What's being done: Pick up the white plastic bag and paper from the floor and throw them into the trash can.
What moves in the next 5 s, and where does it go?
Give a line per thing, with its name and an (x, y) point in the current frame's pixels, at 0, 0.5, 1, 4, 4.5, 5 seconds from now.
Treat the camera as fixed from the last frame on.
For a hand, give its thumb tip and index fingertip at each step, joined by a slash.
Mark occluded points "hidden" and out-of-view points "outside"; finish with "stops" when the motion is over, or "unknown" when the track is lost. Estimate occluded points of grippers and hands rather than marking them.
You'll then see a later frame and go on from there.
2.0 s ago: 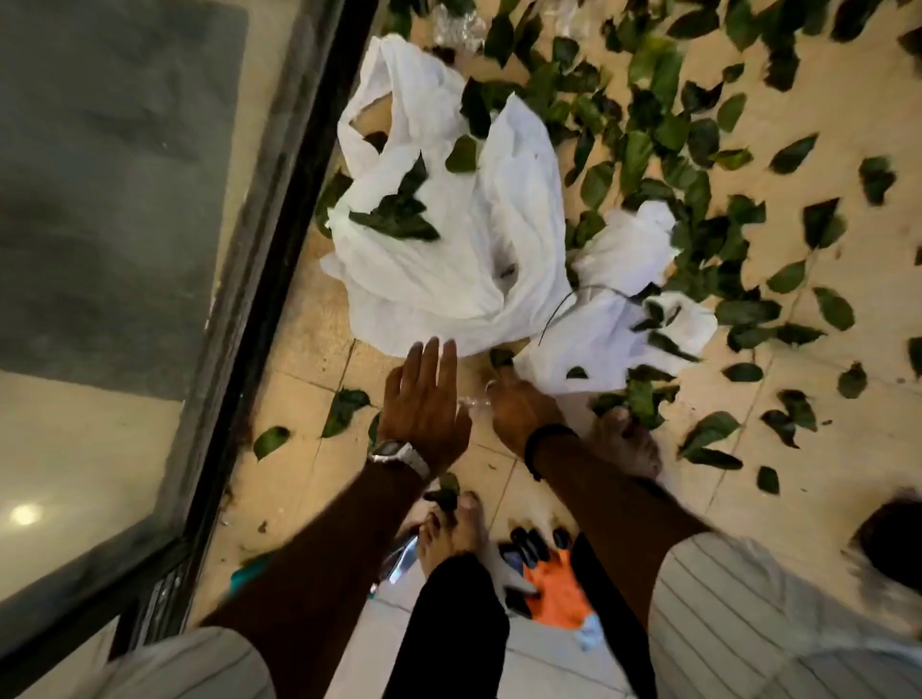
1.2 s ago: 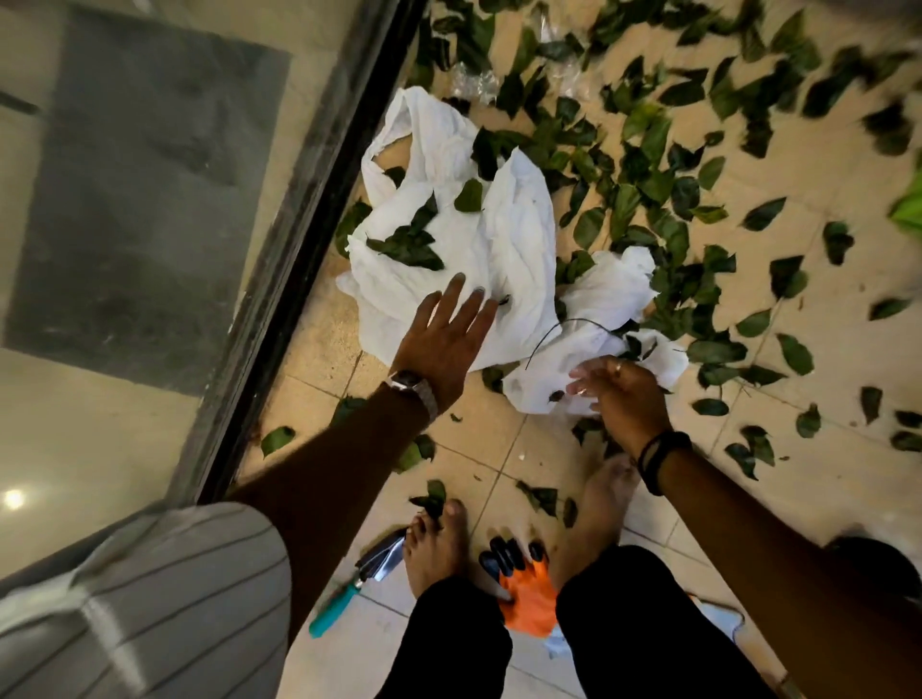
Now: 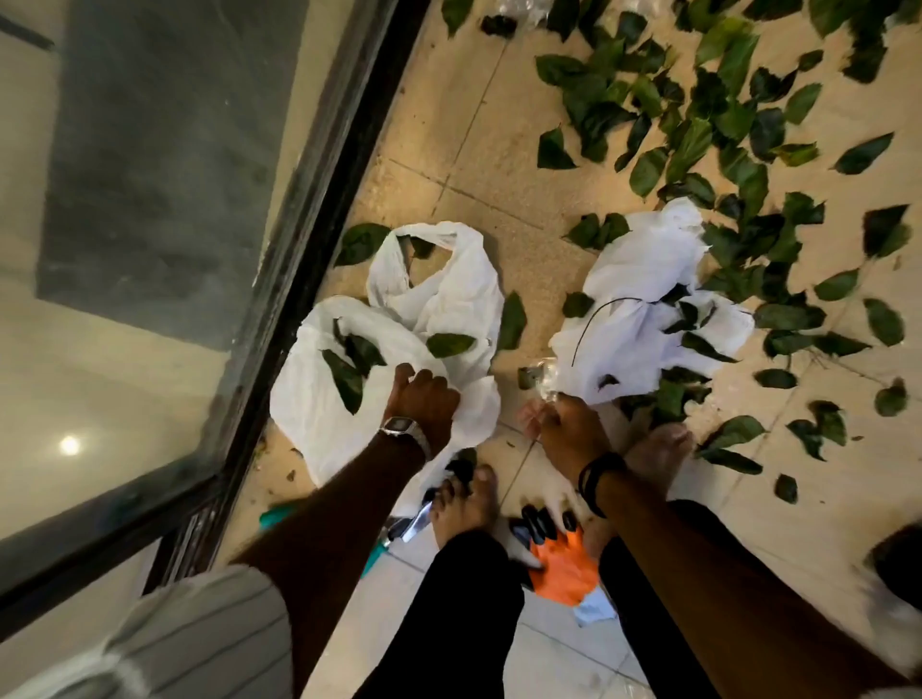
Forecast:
white plastic bag: (392, 360) (476, 355) (520, 424) hidden hidden (432, 429)
clear plastic strip: (545, 379) hidden hidden hidden hidden (545, 462)
left hand: (442, 411)/(445, 393) (542, 452)/(508, 413) (403, 424)/(347, 366) unknown
right hand: (534, 413)/(522, 419) (465, 530)/(511, 473) (496, 599)/(487, 558) unknown

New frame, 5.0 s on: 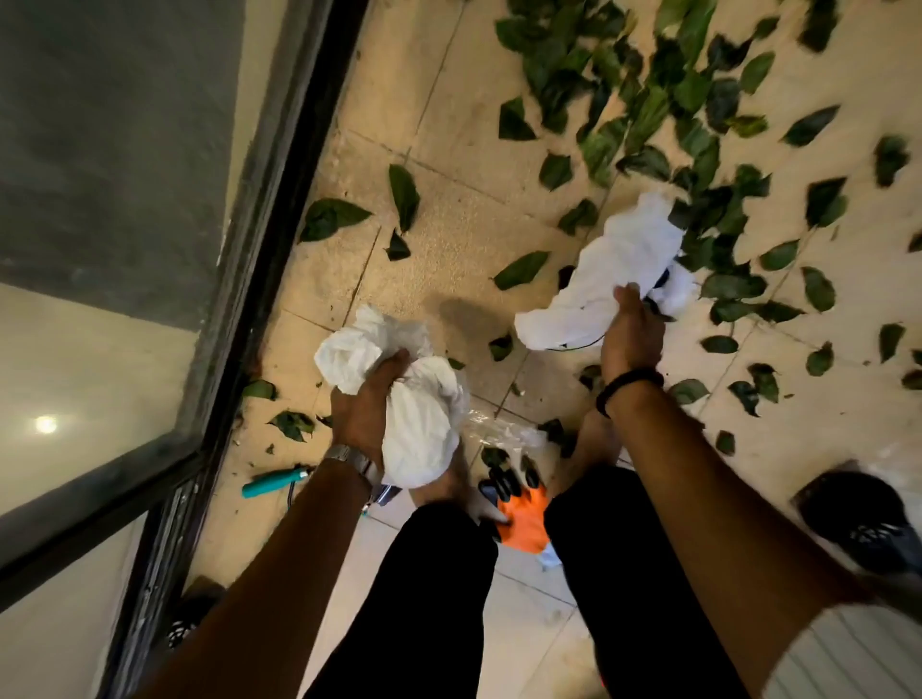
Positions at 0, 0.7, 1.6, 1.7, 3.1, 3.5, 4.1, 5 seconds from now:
white plastic bag: (401, 401) (326, 403) hidden hidden hidden hidden hidden hidden
left hand: (410, 358)/(396, 352) (371, 337)/(343, 321) outside/(912, 245) outside unknown
right hand: (623, 283)/(615, 284) outside unknown

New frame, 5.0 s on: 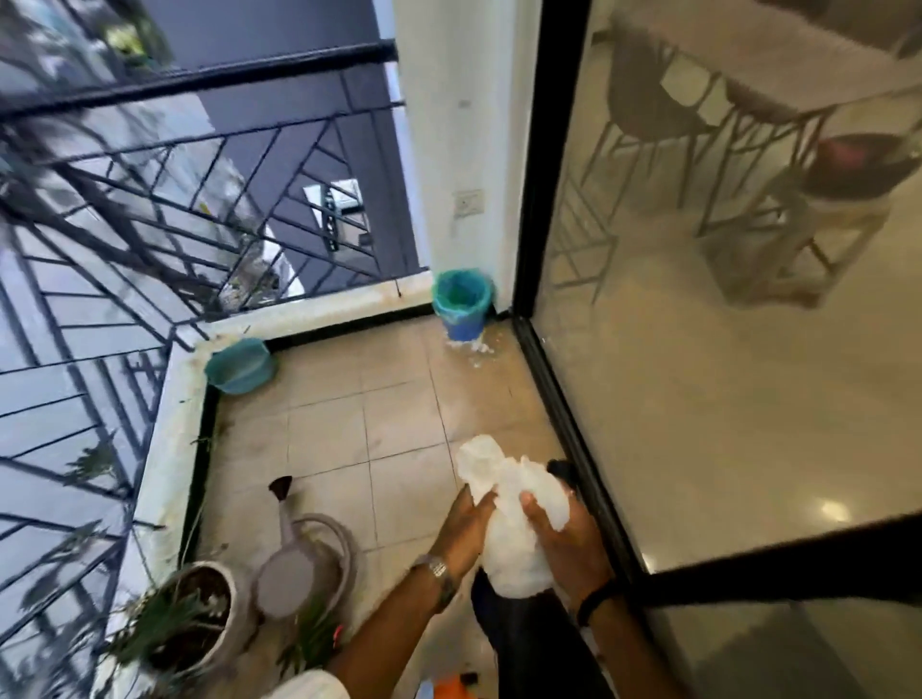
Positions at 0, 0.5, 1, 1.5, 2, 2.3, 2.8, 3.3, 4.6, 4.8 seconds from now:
white plastic bag: (511, 507) (505, 311) (459, 254) (464, 262) (466, 311) (455, 307) stops
large white paper sheet: (526, 526) (519, 320) (466, 255) (469, 265) hidden hidden hidden hidden hidden hidden
blue trash can with green liner: (462, 303) (462, 303) (462, 303) (462, 303) (479, 310) (475, 307) (473, 311) (466, 309) (456, 294) (456, 294)
left hand: (506, 487)/(511, 479) (489, 304)/(497, 303) (451, 251)/(457, 257) (445, 292)/(444, 292) (453, 312)/(440, 299) (453, 312)/(438, 299) (453, 313)/(437, 298) (434, 284)/(434, 287) (435, 303)/(419, 304) (431, 309)/(414, 308)
right hand: (521, 496)/(528, 479) (527, 287)/(520, 290) (451, 258)/(459, 244) (462, 272)/(468, 259) (463, 323)/(458, 314) (454, 314)/(451, 309) (459, 275)/(466, 282) (473, 278)/(473, 276) (458, 316)/(450, 312) (462, 306)/(459, 302)

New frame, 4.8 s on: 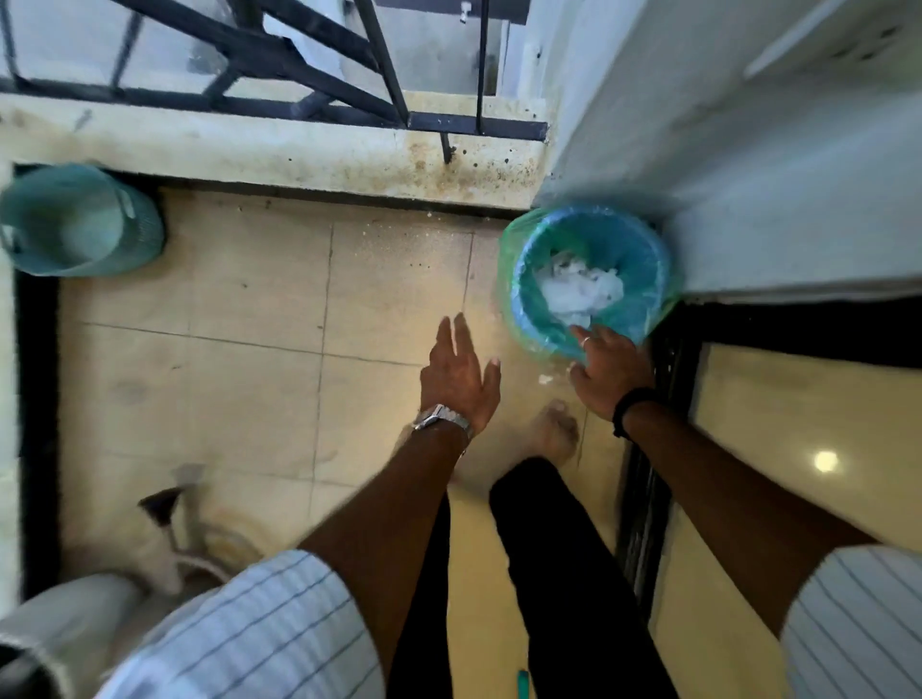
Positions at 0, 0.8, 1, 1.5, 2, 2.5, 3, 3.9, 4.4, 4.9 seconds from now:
left hand: (493, 360)/(454, 318) outside outside outside outside outside outside outside outside outside

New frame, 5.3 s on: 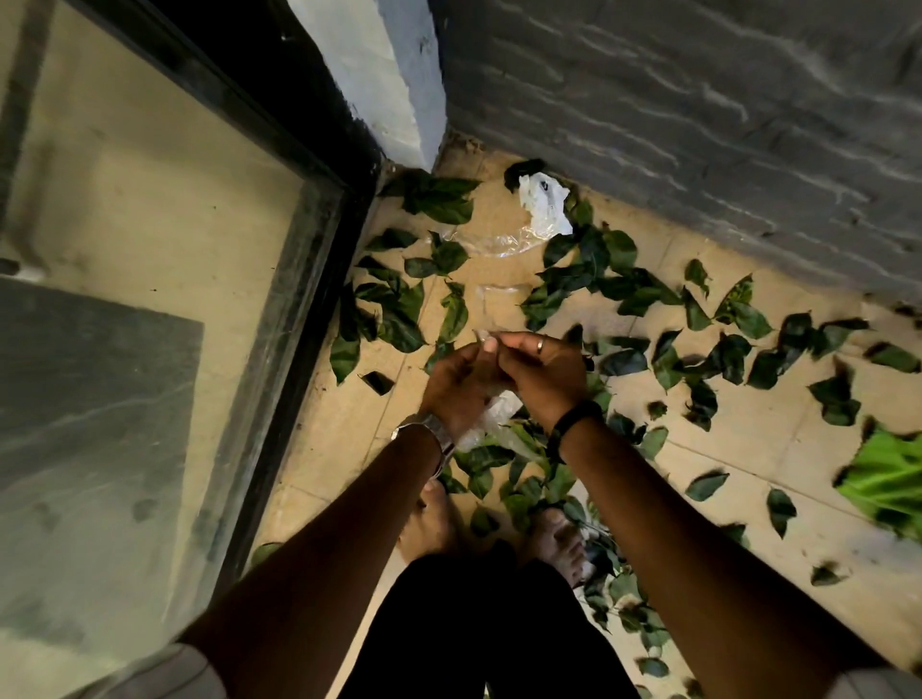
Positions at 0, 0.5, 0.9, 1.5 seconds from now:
crumpled clear plastic wrapper: (493, 414) (447, 374) (467, 416) (446, 384)
clear plastic strip: (494, 244) (480, 244) (519, 336) (466, 350)
left hand: (490, 340)/(505, 365) (458, 314)/(442, 345) (472, 358)/(465, 385) (429, 331)/(435, 355)
right hand: (491, 350)/(489, 335) (522, 261)/(504, 232) (525, 347)/(527, 340) (489, 327)/(482, 321)

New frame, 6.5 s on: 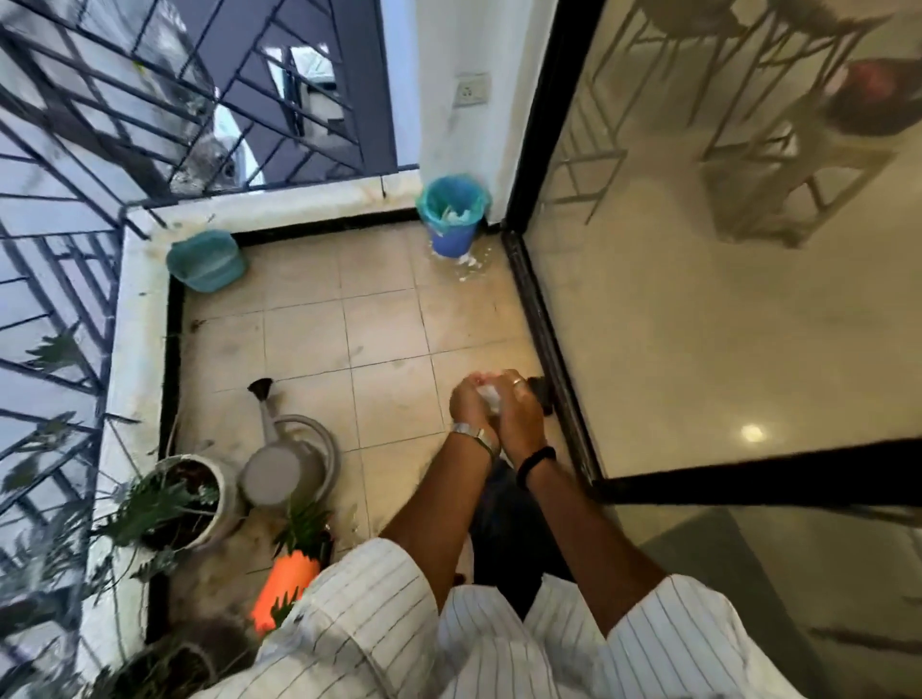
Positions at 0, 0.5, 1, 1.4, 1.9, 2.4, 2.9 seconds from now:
small crumpled white paper: (488, 395) (455, 216) (463, 186) (463, 183) hidden hidden hidden
right hand: (490, 375)/(478, 384) (437, 205)/(435, 208) (451, 193)/(450, 189) (451, 188)/(456, 188) (443, 232)/(436, 220) (456, 243)/(446, 238) (449, 225)/(443, 223)

